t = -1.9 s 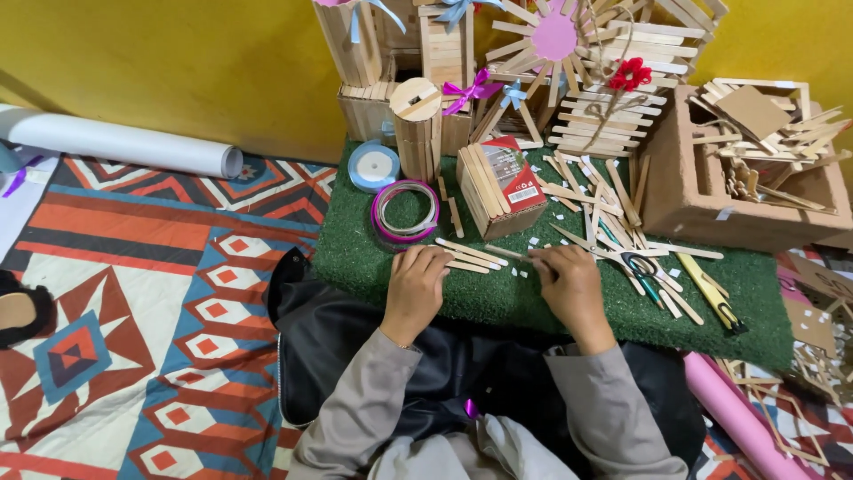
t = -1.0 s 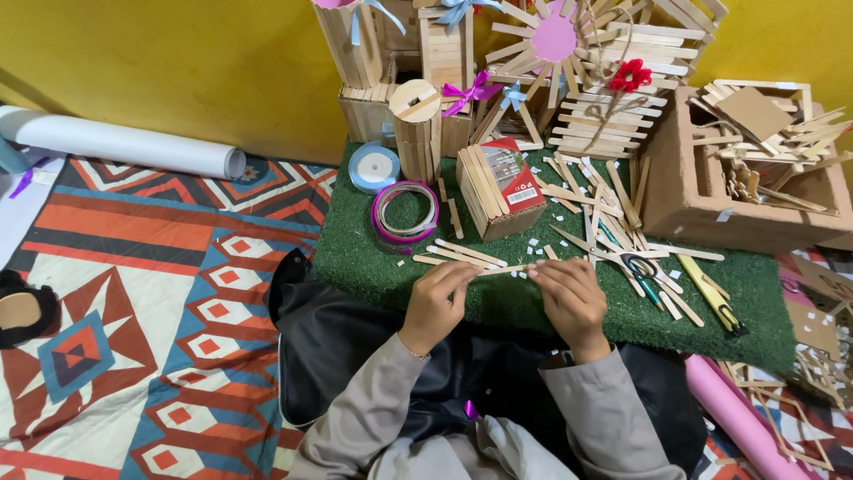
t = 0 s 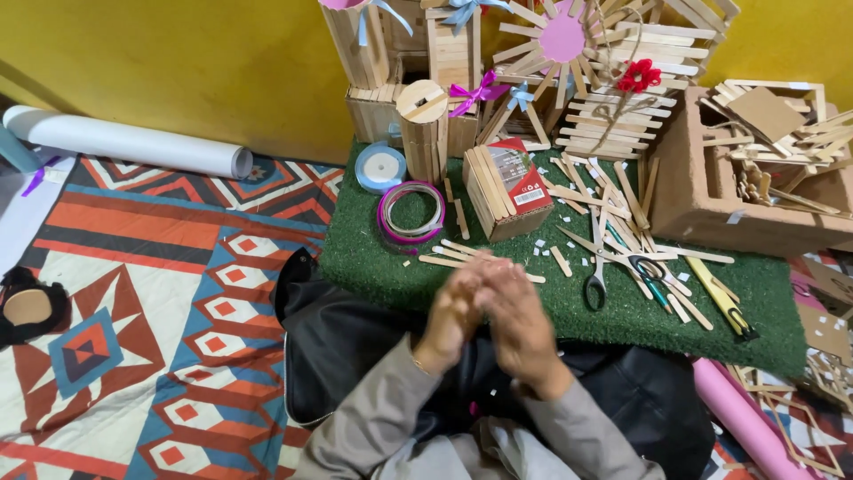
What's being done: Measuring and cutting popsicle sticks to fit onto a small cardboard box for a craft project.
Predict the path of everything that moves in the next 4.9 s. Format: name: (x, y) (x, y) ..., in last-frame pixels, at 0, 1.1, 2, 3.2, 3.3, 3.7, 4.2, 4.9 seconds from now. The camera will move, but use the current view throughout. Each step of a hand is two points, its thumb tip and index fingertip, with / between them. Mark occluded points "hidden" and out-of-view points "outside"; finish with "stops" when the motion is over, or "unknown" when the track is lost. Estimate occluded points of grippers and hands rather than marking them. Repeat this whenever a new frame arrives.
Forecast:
black-handled scissors: (601, 257) (598, 255) (640, 248) (495, 334) (491, 336) (488, 334) stops
white tape roll: (412, 211) (422, 224) (448, 288) (435, 304) (436, 306) (439, 313) (440, 314) (430, 310)
left hand: (480, 283)/(491, 244) (436, 247)/(433, 234) (461, 292)/(467, 282) (449, 296)/(447, 298) (452, 297)/(451, 299) (463, 304)/(459, 304) (462, 305)/(460, 305) (454, 307)/(457, 300)
right hand: (492, 310)/(473, 290) (587, 295)/(607, 260) (625, 280)/(659, 249) (492, 369)/(488, 334) (486, 367)/(484, 335) stops

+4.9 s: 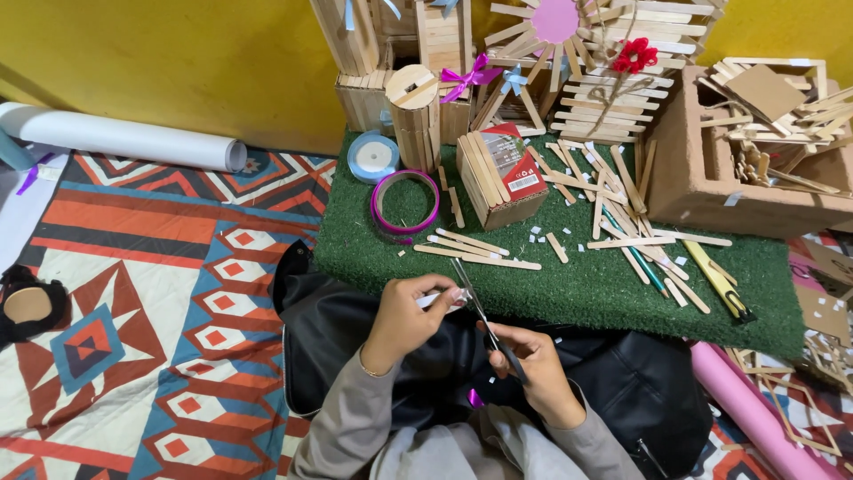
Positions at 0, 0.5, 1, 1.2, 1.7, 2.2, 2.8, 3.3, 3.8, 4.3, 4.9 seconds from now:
black-handled scissors: (485, 321) (490, 322) (499, 317) (535, 308) (600, 240) stops
white tape roll: (431, 300) (399, 245) (455, 260) (427, 256) (425, 272) (437, 294) (383, 280) (424, 282) (424, 289) (424, 292) (430, 294)
wooden popsicle stick: (503, 261) (503, 261) (503, 261) (503, 261) (503, 261) (503, 261) (499, 263) (479, 288) (466, 283) (481, 268) (487, 268)
left hand: (454, 297)/(457, 290) (431, 266)/(423, 262) (466, 293)/(479, 271) (444, 272)/(437, 240) (449, 282)/(434, 257) (458, 307)/(445, 279) (408, 283)/(383, 263) (453, 292)/(427, 264) (452, 290)/(426, 272) (454, 294)/(427, 278) (457, 299)/(432, 287)
right hand: (488, 358)/(481, 328) (498, 362)/(497, 316) (516, 349)/(504, 306) (554, 348)/(549, 302) (597, 278)/(615, 240) (471, 313)/(471, 308) (511, 264)/(517, 259) (505, 286)/(512, 269) (470, 296)/(469, 296) (462, 293)/(462, 294) (458, 296)/(485, 285)

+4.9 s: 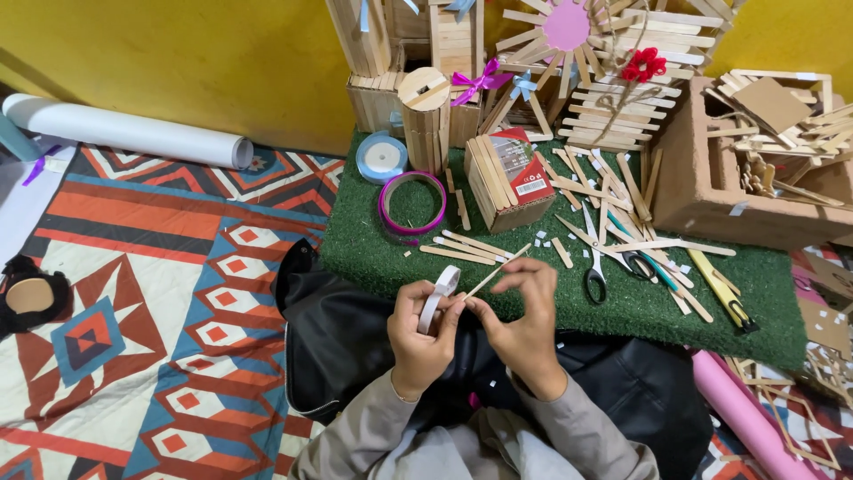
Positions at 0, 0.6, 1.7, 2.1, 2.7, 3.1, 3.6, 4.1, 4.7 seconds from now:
black-handled scissors: (598, 249) (598, 249) (598, 249) (598, 249) (607, 274) (614, 282) (626, 264) (530, 343) (491, 340)
white tape roll: (437, 297) (418, 293) (456, 314) (449, 314) (445, 312) (443, 314) (445, 316) (443, 312) (447, 321)
wooden popsicle stick: (496, 272) (520, 270) (532, 273) stops
left hand: (464, 303)/(439, 290) (411, 288)/(427, 287) (476, 322)/(457, 275) (459, 319)/(458, 314) (453, 315)/(454, 311) (453, 313)/(455, 310) (452, 314)/(456, 308) (453, 309)/(455, 306) (462, 309)/(462, 304)
right hand: (465, 300)/(491, 290) (526, 268)/(521, 265) (498, 327)/(501, 322) (607, 290)/(633, 265) (620, 318)/(630, 291) (607, 317)/(623, 281) (614, 295)/(643, 263) (526, 372)/(523, 333) (490, 401)/(482, 362)

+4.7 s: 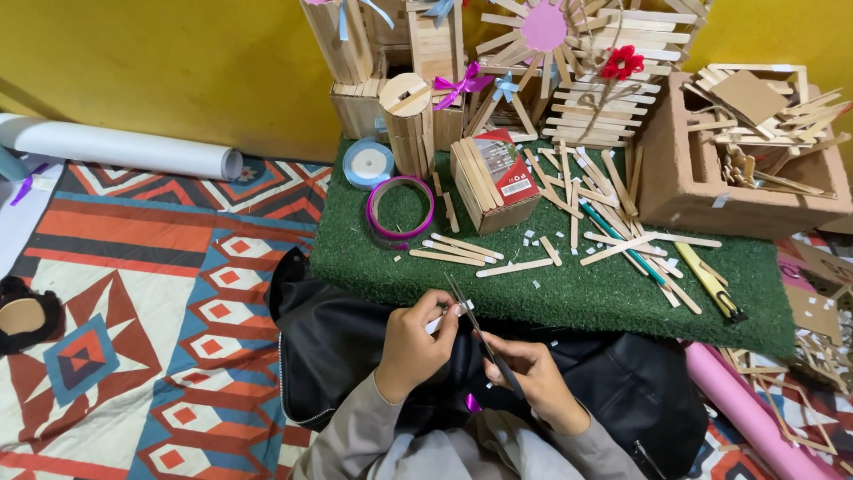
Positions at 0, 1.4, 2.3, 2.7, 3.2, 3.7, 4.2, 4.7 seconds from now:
black-handled scissors: (484, 339) (592, 321) (506, 331) (512, 330) (587, 283) (608, 250) stops
white tape roll: (437, 321) (402, 278) (405, 208) stops
left hand: (452, 308)/(453, 304) (411, 282)/(409, 274) (489, 303)/(493, 292) (486, 301)/(483, 303) (466, 294)/(469, 294) (516, 311)/(519, 307) (532, 292)/(531, 296) (522, 263)/(521, 260)
right hand: (485, 400)/(477, 361) (586, 353)/(571, 314) (516, 370)/(511, 328) (527, 368)/(518, 325) (589, 327)/(606, 291) (551, 299)/(550, 289) (547, 305)/(548, 301) (570, 300)/(567, 298)

